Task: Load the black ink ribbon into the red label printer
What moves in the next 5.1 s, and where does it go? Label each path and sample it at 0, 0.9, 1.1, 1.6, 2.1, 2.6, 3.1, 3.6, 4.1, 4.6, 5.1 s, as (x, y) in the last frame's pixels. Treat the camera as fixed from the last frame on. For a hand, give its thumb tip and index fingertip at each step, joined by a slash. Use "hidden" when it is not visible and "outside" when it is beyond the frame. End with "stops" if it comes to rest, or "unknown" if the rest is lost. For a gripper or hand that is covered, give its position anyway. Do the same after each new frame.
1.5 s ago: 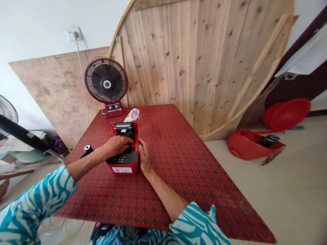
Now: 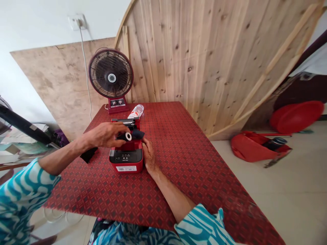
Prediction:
red label printer with black lid: (127, 152) (130, 151) (129, 151) (129, 151) (128, 152) (127, 152) (128, 152) (129, 152) (131, 149) (127, 145) (127, 148)
black ink ribbon roll: (126, 137) (102, 133) stops
black ink ribbon roll: (89, 154) (89, 154) (89, 154) (87, 146) (125, 141) (130, 145) (129, 146) (128, 147) (122, 149) (118, 151) (124, 157)
left hand: (123, 140)/(129, 134) (103, 133)/(102, 128) (91, 138)/(93, 134) (93, 147)/(94, 143) (125, 144)/(129, 137) (128, 147)/(131, 146) (126, 152)/(129, 150) (128, 155)/(128, 155) (127, 166)/(131, 165) (127, 173)/(131, 166) (125, 172)/(129, 166)
right hand: (144, 144)/(140, 138) (144, 143)/(141, 139) (144, 143)/(141, 138) (144, 144)/(141, 139) (143, 144)/(139, 138) (144, 143)/(139, 138) (144, 144)/(140, 138) (144, 144)/(140, 138) (143, 144)/(141, 139) (144, 125)/(141, 121) (141, 138)/(140, 137)

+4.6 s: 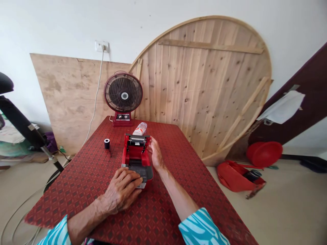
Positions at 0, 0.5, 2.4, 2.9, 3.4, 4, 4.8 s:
red label printer with black lid: (137, 160) (137, 163) (139, 166) (138, 167) (139, 166) (138, 166) (134, 167)
black ink ribbon roll: (135, 165) (140, 172) (141, 172) (141, 172) (141, 172) (136, 159) (135, 159)
left hand: (139, 189)/(144, 181) (137, 188)/(143, 182) (125, 166)/(126, 148) (125, 168)/(126, 148) (124, 168)/(127, 149) (136, 173)/(141, 171) (134, 160)/(138, 155)
right hand: (153, 143)/(149, 138) (150, 155)/(148, 153) (150, 158)/(148, 153) (151, 160)/(148, 153) (151, 158)/(147, 154) (151, 157)/(146, 153) (150, 157)/(146, 151)

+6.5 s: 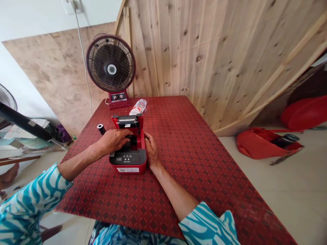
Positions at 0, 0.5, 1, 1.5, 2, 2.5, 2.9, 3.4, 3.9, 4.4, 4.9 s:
black ink ribbon roll: (102, 129) (102, 129) (102, 129) (102, 129) (102, 129) (102, 129) (102, 129) (100, 130) (102, 130) (109, 138) (131, 141)
black ink ribbon roll: (131, 141) (133, 144) (131, 143) (130, 140) (79, 123) (93, 125) (98, 123) stops
left hand: (128, 139)/(132, 136) (132, 144)/(136, 136) (130, 142)/(133, 137) (130, 142)/(134, 136) (82, 120)/(84, 113) (95, 126)/(94, 122) (98, 124)/(98, 119) (98, 129)/(99, 121) (101, 131)/(102, 126) (110, 139)/(113, 132) (128, 143)/(133, 138)

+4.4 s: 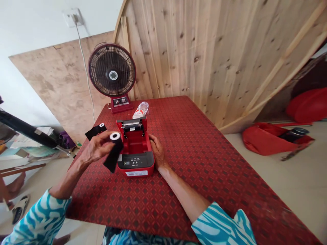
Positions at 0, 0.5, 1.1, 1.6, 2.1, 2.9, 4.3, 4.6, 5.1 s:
black ink ribbon roll: (116, 142) (138, 144) (136, 148) (138, 149) (138, 147) (134, 152) (138, 161) (134, 159) (134, 159)
left hand: (117, 144)/(119, 136) (135, 147)/(139, 141) (135, 149)/(139, 147) (135, 155)/(141, 154) (137, 154)/(139, 154) (135, 173)/(142, 171) (134, 182)/(140, 176) (118, 157)/(123, 149) (114, 153)/(116, 142)
right hand: (151, 140)/(146, 135) (150, 140)/(146, 135) (150, 141)/(146, 135) (151, 140)/(146, 135) (151, 140)/(146, 135) (150, 141)/(146, 136) (152, 146)/(145, 141) (154, 148)/(145, 144) (156, 153)/(148, 144)

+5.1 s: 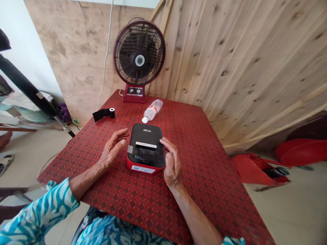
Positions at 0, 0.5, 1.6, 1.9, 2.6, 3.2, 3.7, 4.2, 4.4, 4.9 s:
black ink ribbon roll: (148, 154) (148, 154) (148, 154) (153, 142) (149, 139) (153, 142) (100, 128) (113, 121) (118, 116) (122, 114)
left hand: (124, 142)/(127, 131) (129, 149)/(133, 132) (128, 147)/(132, 131) (145, 143)/(150, 143) (141, 139)/(144, 134) (144, 144)/(148, 137) (100, 128)/(95, 122) (116, 123)/(110, 119) (120, 118)/(114, 115) (122, 116)/(118, 109)
right hand: (169, 154)/(162, 142) (164, 149)/(161, 142) (164, 147)/(159, 139) (163, 146)/(158, 138) (162, 145)/(157, 137) (160, 145)/(155, 138) stops

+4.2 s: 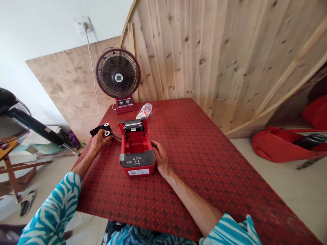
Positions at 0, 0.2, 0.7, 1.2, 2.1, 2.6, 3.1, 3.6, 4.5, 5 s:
black ink ribbon roll: (108, 135) (112, 129) (115, 127) stops
black ink ribbon roll: (106, 127) (106, 127) (106, 127) (107, 126) (117, 130) (136, 138) (140, 145) (139, 146) (140, 149) (141, 149)
left hand: (113, 136)/(107, 134) (116, 130)/(111, 129) (117, 128)/(113, 123) (109, 130)/(110, 122) unknown

